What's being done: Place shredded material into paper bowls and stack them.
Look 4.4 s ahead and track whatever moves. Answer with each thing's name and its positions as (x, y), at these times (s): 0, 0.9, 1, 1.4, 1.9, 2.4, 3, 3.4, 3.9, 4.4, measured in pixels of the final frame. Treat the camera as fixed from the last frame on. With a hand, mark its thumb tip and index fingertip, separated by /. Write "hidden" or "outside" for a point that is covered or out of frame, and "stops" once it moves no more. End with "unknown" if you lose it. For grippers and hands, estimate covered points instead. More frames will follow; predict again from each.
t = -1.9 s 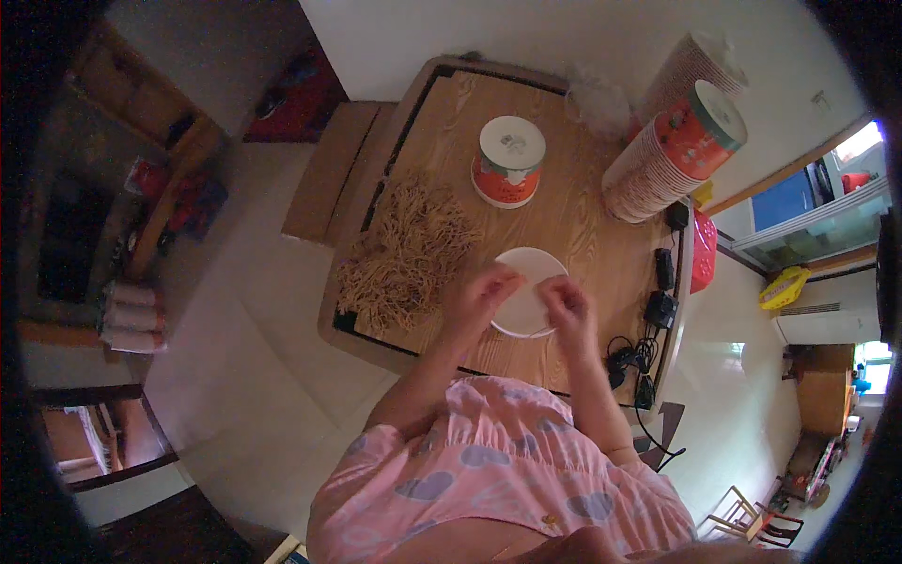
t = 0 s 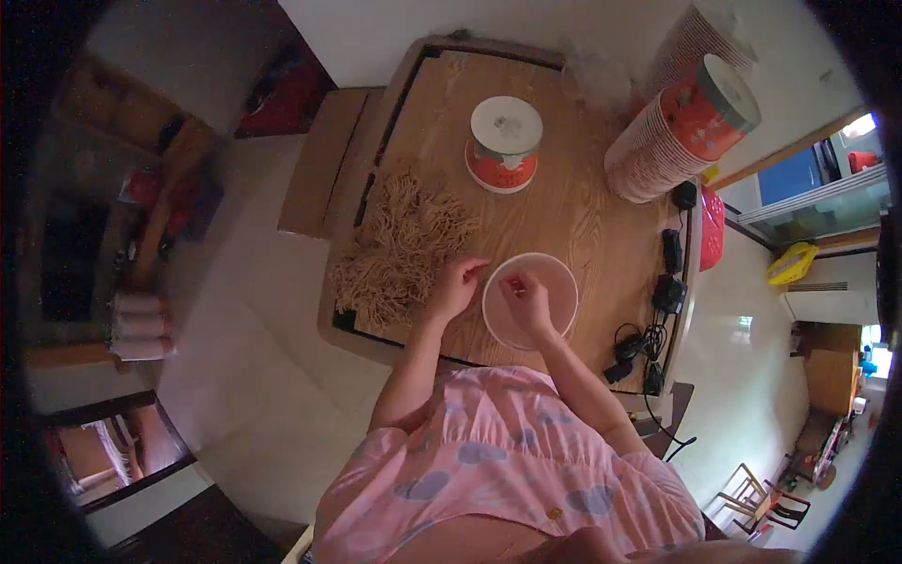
orange paper bowl with white interior: (530, 300) (533, 302) (532, 305) (532, 311) (532, 319) (528, 320) (520, 348) (516, 354) stops
short piece of tan twine: (500, 279) (498, 278) (496, 279) (499, 285) (504, 291) (486, 311) (514, 292) stops
left hand: (475, 273)/(483, 262) (484, 284)/(495, 271) (486, 285)/(495, 274) (491, 290)/(495, 281) (495, 295)/(496, 289) (491, 294)/(494, 295) (509, 293)/(511, 294) (513, 283)/(514, 287) stops
right hand: (504, 284)/(507, 281) (504, 283)/(506, 281) (505, 285)/(507, 282) (507, 289)/(509, 286) (512, 300)/(514, 292) (458, 367)/(451, 353) (517, 289)/(524, 285) (518, 293)/(525, 295) stops

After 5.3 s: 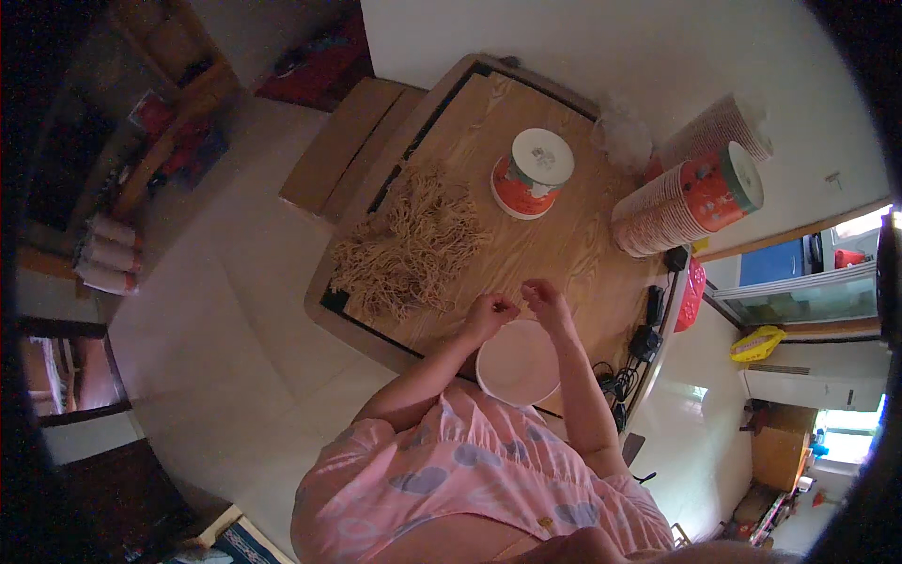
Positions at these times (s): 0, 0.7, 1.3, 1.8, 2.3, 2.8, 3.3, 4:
short piece of tan twine: (523, 306) (522, 305) (523, 305) (513, 311) (512, 310) (509, 306) stops
left hand: (517, 312)/(511, 312) (517, 311)/(510, 311) (518, 310)/(511, 311) (499, 317)/(499, 308) (510, 307)/(510, 309) (504, 301)/(506, 305) (503, 306)/(504, 306) (499, 307)/(497, 303)
right hand: (525, 289)/(526, 289) (527, 300)/(532, 303) (527, 298)/(531, 299) (523, 301)/(524, 302) (520, 304)/(522, 304) (517, 310)/(516, 307) (519, 312)/(514, 306) (511, 306)/(512, 303)

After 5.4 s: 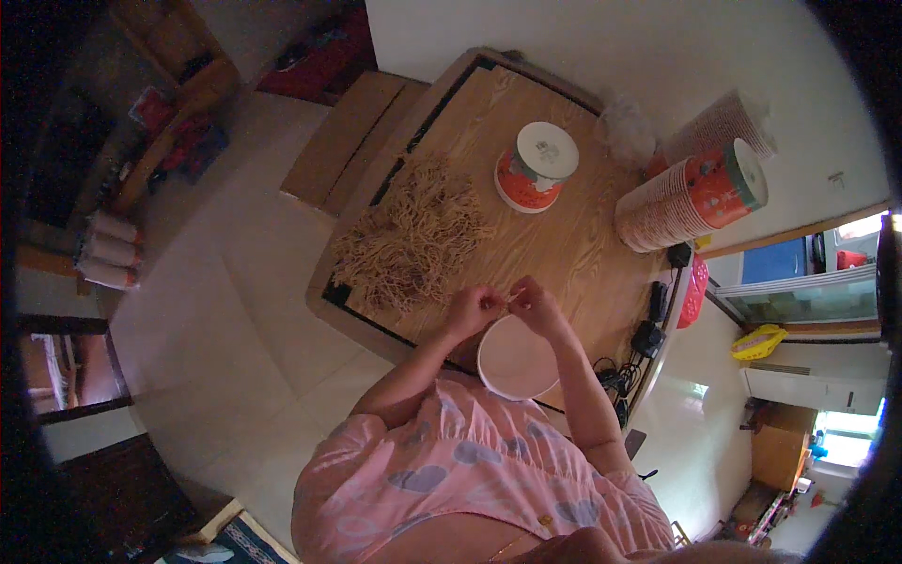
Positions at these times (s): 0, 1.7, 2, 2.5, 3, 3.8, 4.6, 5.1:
left hand: (500, 306)/(496, 303) (500, 300)/(500, 289) (500, 298)/(500, 287) (502, 298)/(502, 291) (499, 294)/(498, 291) (507, 288)/(503, 284) (508, 288)/(508, 287) (517, 284)/(515, 282)
right hand: (511, 307)/(516, 295) (511, 302)/(517, 303) (513, 303)/(517, 302) (514, 300)/(513, 299) (511, 300)/(518, 300) (515, 294)/(519, 293) (523, 290)/(524, 291) (526, 287)/(524, 291)

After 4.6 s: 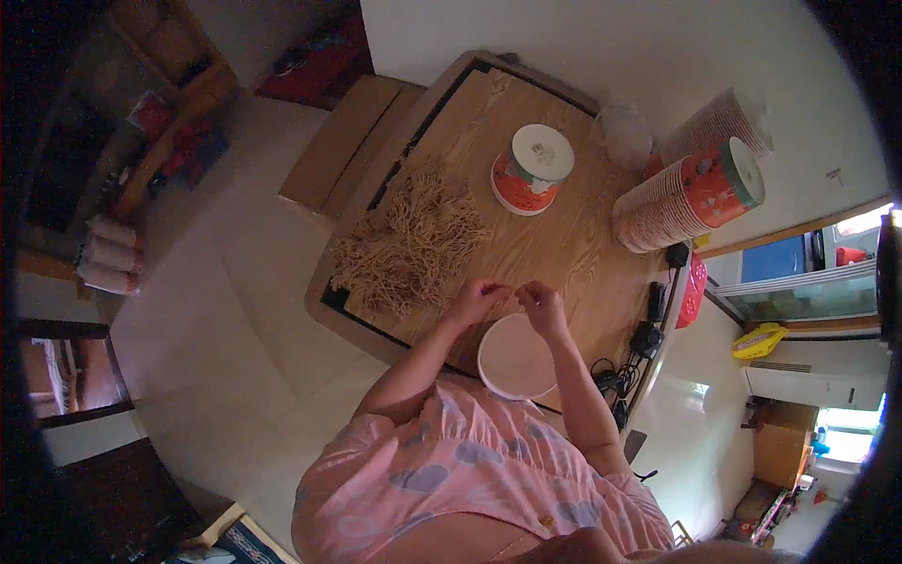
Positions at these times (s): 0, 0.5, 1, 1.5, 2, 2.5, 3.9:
short piece of tan twine: (514, 295) (520, 292) (523, 291) (513, 310) (520, 311) (520, 314) (518, 336)
left hand: (506, 291)/(506, 290) (515, 287)/(513, 285) (519, 288)/(517, 287) (504, 298)/(507, 289) (519, 313)/(523, 305) (515, 307)/(514, 305) (515, 333)/(520, 323)
right hand: (521, 293)/(522, 293) (524, 289)/(522, 294) (529, 290)/(527, 296) (525, 309)/(524, 316) (528, 312)/(527, 317) (530, 312)/(525, 321) (524, 340)/(523, 341)

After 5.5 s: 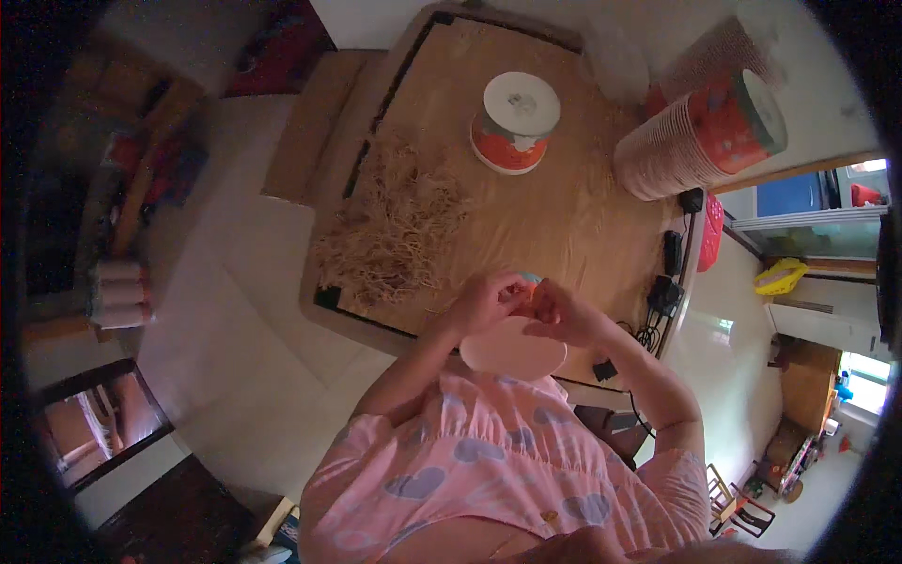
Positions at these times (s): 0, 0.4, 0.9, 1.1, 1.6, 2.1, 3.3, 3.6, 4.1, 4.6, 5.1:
orange paper bowl with white interior: (514, 338) (526, 269) (524, 283) (523, 285) (522, 295) stops
short piece of tan twine: (528, 303) (529, 282) (528, 290) (502, 292) (497, 293) (511, 257) (491, 280) (495, 280) (487, 273) stops
left hand: (524, 300)/(522, 294) (493, 290)/(491, 285) (494, 300)/(492, 293) (514, 317)/(515, 310) (516, 339)/(521, 331) (521, 375)/(520, 372) (486, 285)/(489, 281) (485, 282)/(485, 280) (479, 273)/(483, 272) (471, 265)/(476, 256) (473, 269)/(481, 258)
right hand: (530, 321)/(535, 310) (565, 285)/(569, 276) (584, 286)/(590, 271) (535, 298)/(527, 305) (511, 291)/(515, 304) (520, 246)/(515, 259) (499, 281)/(498, 292) (497, 286)/(496, 288) (490, 284)/(492, 282) (494, 269)/(496, 270) (492, 269)/(493, 271)

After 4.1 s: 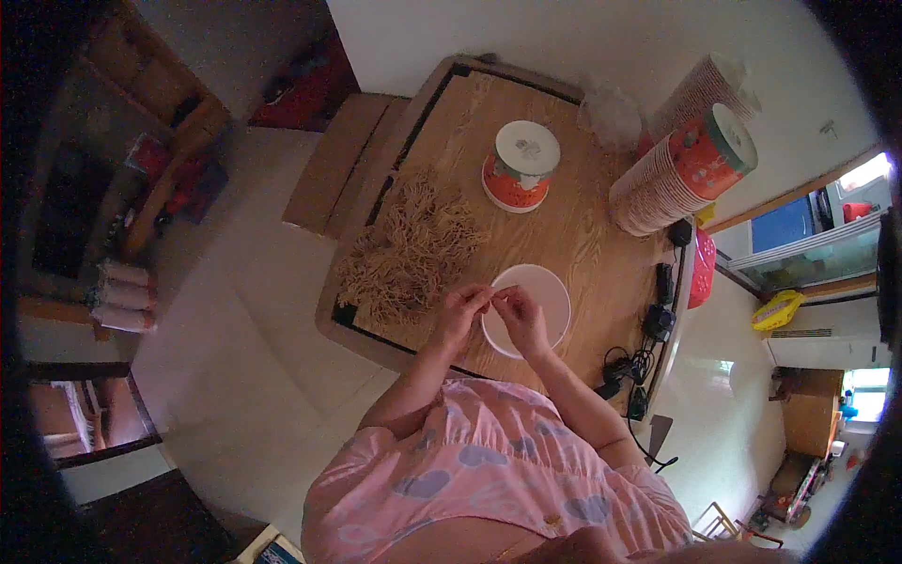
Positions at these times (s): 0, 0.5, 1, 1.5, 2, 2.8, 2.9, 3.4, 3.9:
orange paper bowl with white interior: (526, 312) (526, 312) (527, 310) (533, 316) (541, 324) (529, 352) stops
short piece of tan twine: (493, 293) (494, 292) (493, 292) (498, 296) (496, 314) (516, 299) (518, 301) (520, 293) (525, 300)
left hand: (486, 293)/(490, 292) (478, 291)/(483, 283) (480, 294)/(488, 284) (488, 297)/(489, 293) (492, 304)/(497, 297) (513, 298)/(512, 293) (517, 301)/(515, 297) (523, 303)/(520, 306) (522, 302)/(516, 308)
right hand: (496, 302)/(498, 302) (500, 294)/(501, 295) (497, 294)/(498, 296) (500, 303)/(503, 298) (475, 347)/(468, 332) (517, 300)/(522, 302) (517, 296)/(521, 297) (520, 284)/(529, 295) (525, 294)/(531, 299)

